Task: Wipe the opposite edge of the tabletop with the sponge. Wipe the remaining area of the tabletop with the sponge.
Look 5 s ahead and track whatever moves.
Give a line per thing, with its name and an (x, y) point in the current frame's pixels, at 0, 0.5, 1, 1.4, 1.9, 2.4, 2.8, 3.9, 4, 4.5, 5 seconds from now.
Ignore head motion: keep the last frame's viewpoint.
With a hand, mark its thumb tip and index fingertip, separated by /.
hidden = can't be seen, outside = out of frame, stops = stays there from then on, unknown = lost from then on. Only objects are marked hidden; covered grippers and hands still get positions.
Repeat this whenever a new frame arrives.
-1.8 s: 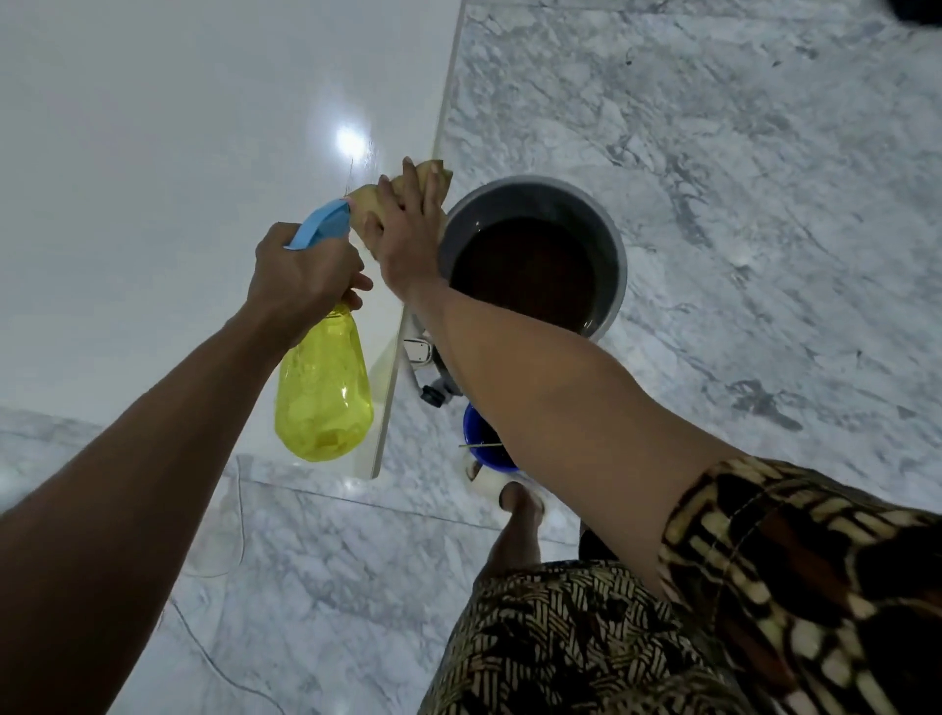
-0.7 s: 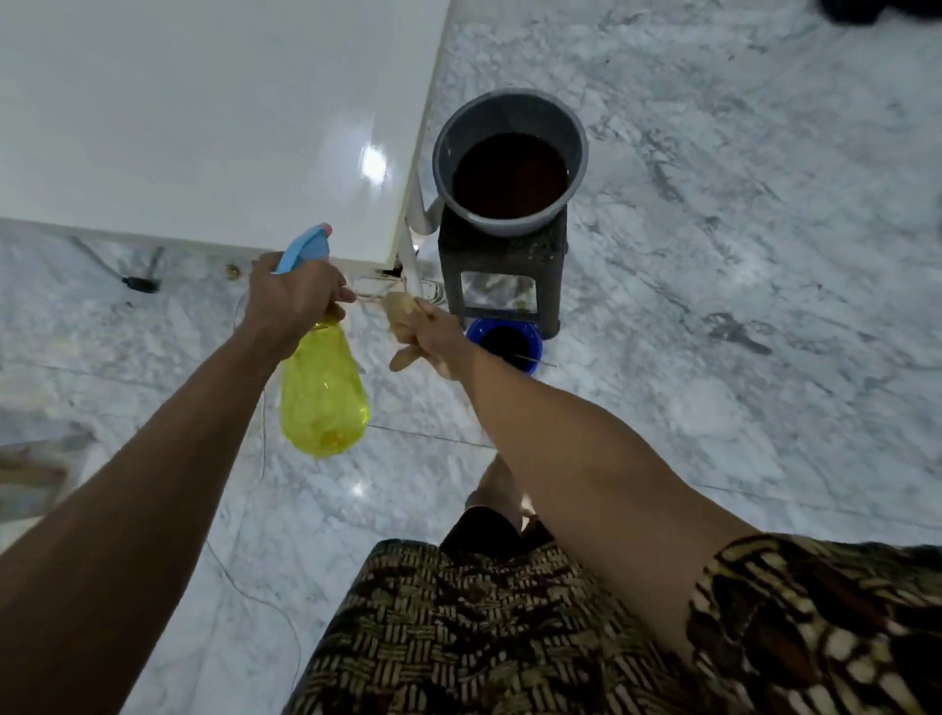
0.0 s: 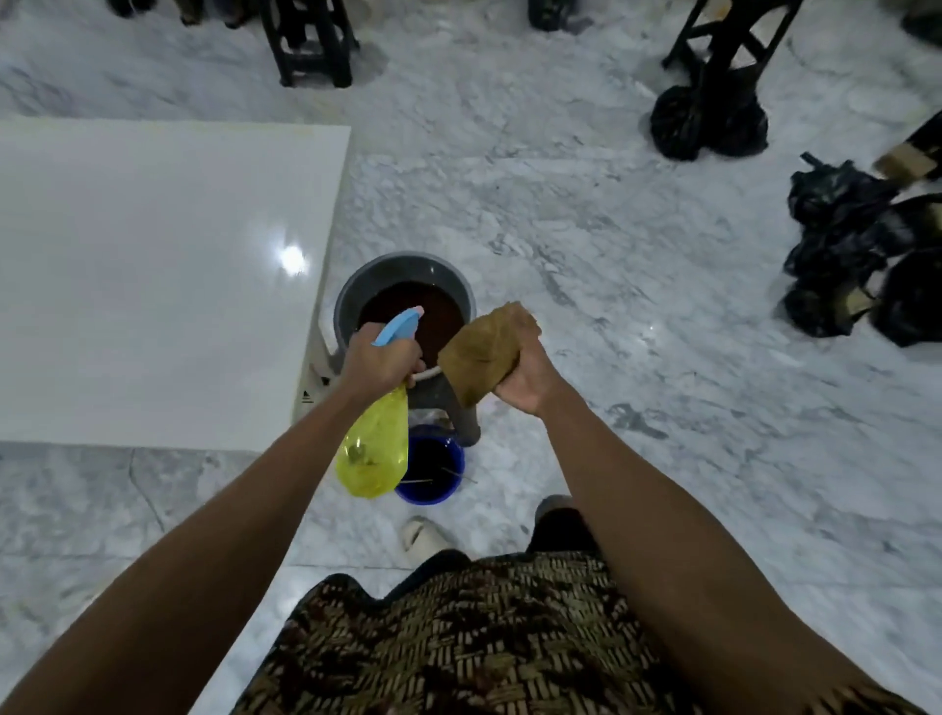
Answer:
yellow spray bottle with blue trigger head: (378, 417) (547, 232) (523, 105) (454, 28) outside outside outside outside outside outside outside
flat brown sponge cloth: (483, 354) (616, 227) (569, 63) outside outside outside outside outside outside outside outside
left hand: (412, 352)/(419, 337) (555, 190)/(561, 201) (515, 81)/(514, 59) (445, 14)/outside outside outside outside outside outside outside outside
right hand: (503, 310)/(473, 330) (613, 199)/(599, 220) (559, 36)/(553, 59) outside outside outside outside outside outside outside outside

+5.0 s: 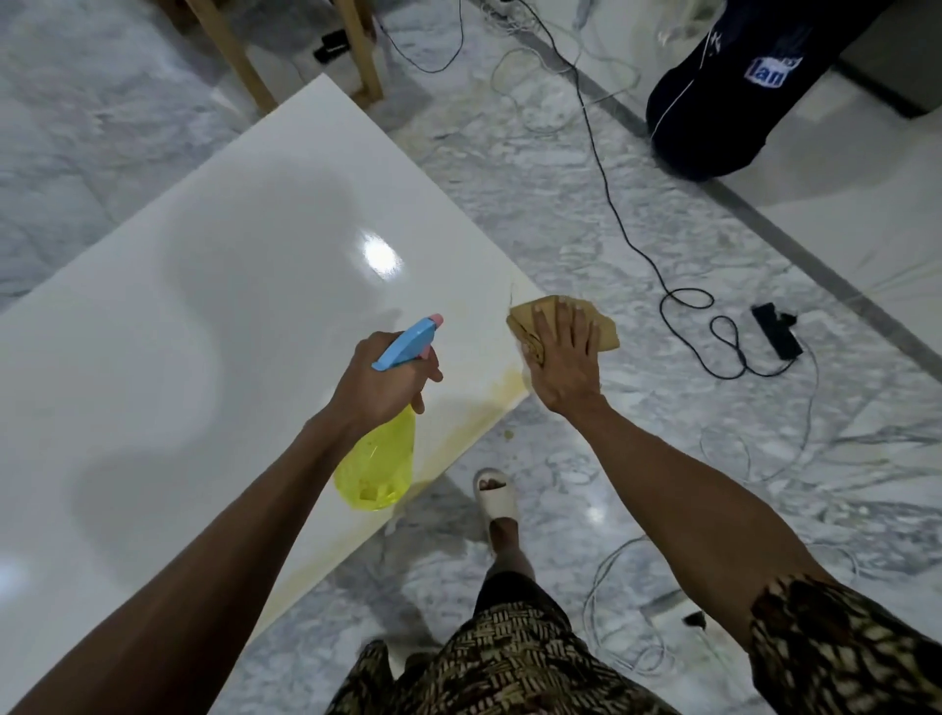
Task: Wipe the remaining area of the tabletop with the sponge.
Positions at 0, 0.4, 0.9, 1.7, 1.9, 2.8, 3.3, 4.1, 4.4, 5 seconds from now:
yellow spray bottle with blue trigger head: (381, 435) (317, 508) outside outside outside outside outside outside outside outside
flat brown sponge cloth: (561, 329) (487, 397) (371, 505) (186, 664) (163, 681) outside outside outside outside outside
left hand: (416, 364)/(438, 367) (347, 428)/(367, 430) (92, 713)/(114, 711) outside outside outside outside outside outside outside
right hand: (530, 347)/(543, 311) (455, 428)/(464, 386) (334, 538)/(350, 490) (151, 689)/(172, 637) (118, 703)/(161, 647) outside outside outside outside outside

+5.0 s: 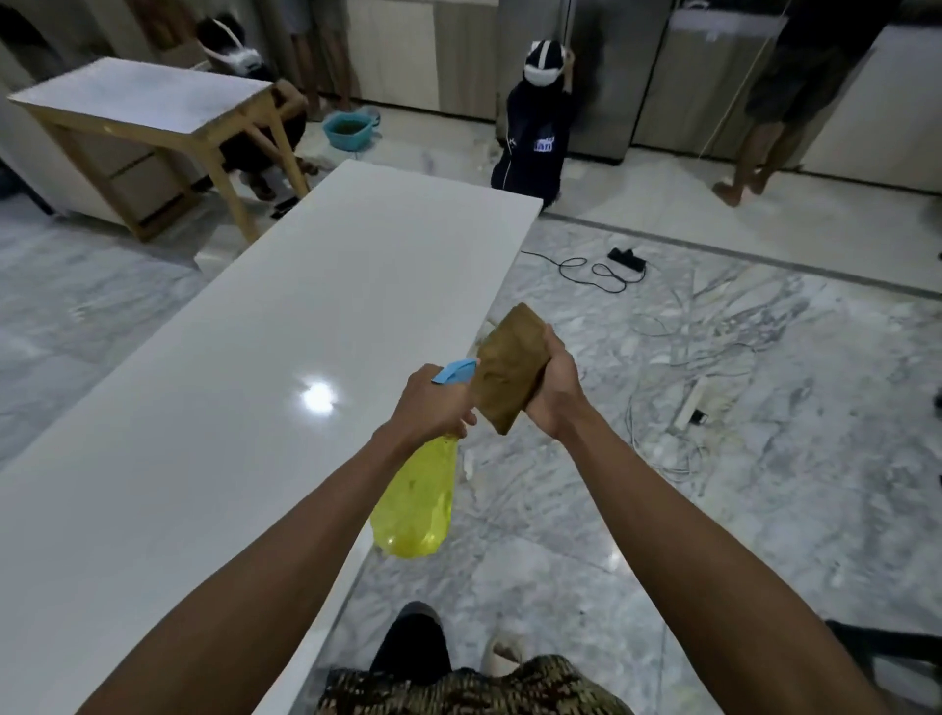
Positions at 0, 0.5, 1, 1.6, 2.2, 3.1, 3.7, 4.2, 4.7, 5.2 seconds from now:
yellow spray bottle with blue trigger head: (421, 478) (474, 329) (505, 237) (514, 192) (509, 210) (410, 366) (312, 531) outside outside outside
flat brown sponge cloth: (509, 367) (552, 329) (563, 231) (529, 208) (519, 230) (460, 336) (393, 464) (329, 583) outside outside
left hand: (465, 398)/(480, 387) (508, 288)/(512, 295) (529, 207)/(537, 205) (527, 172)/(532, 167) (527, 185)/(524, 188) (433, 326)/(438, 311) (336, 469)/(347, 438) (234, 628)/(252, 580) outside outside
right hand: (548, 327)/(503, 339) (566, 300)/(545, 323) (569, 211)/(564, 225) (515, 211)/(514, 207) (499, 238)/(500, 228) (440, 351)/(440, 334) (362, 493)/(366, 467) (290, 626)/(299, 587) outside outside

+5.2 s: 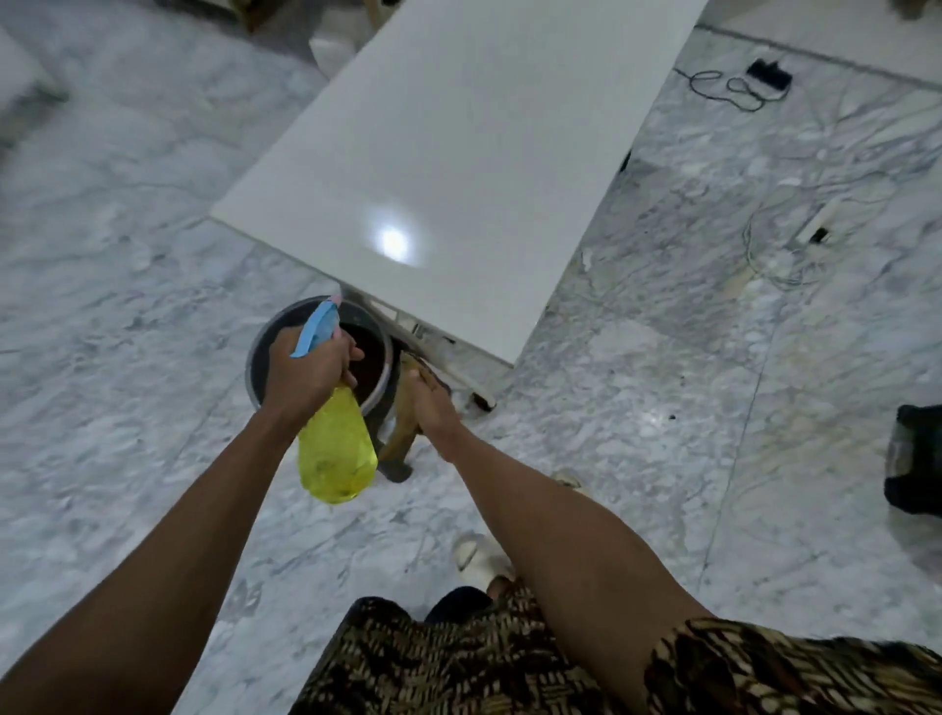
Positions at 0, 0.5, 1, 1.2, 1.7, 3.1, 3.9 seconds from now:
yellow spray bottle with blue trigger head: (331, 419) (154, 397) (36, 340) outside outside (254, 39) (262, 61)
flat brown sponge cloth: (405, 405) (280, 326) (145, 310) (98, 303) (53, 244) (239, 157) (257, 180)
left hand: (336, 344)/(350, 353) (129, 339)/(136, 324) outside outside outside (275, 34)/(272, 34) (287, 74)/(269, 54)
right hand: (412, 374)/(407, 380) (258, 283)/(263, 291) (125, 275)/(150, 290) (72, 265)/(116, 281) (48, 211)/(71, 226) (238, 148)/(256, 172) (276, 157)/(286, 186)

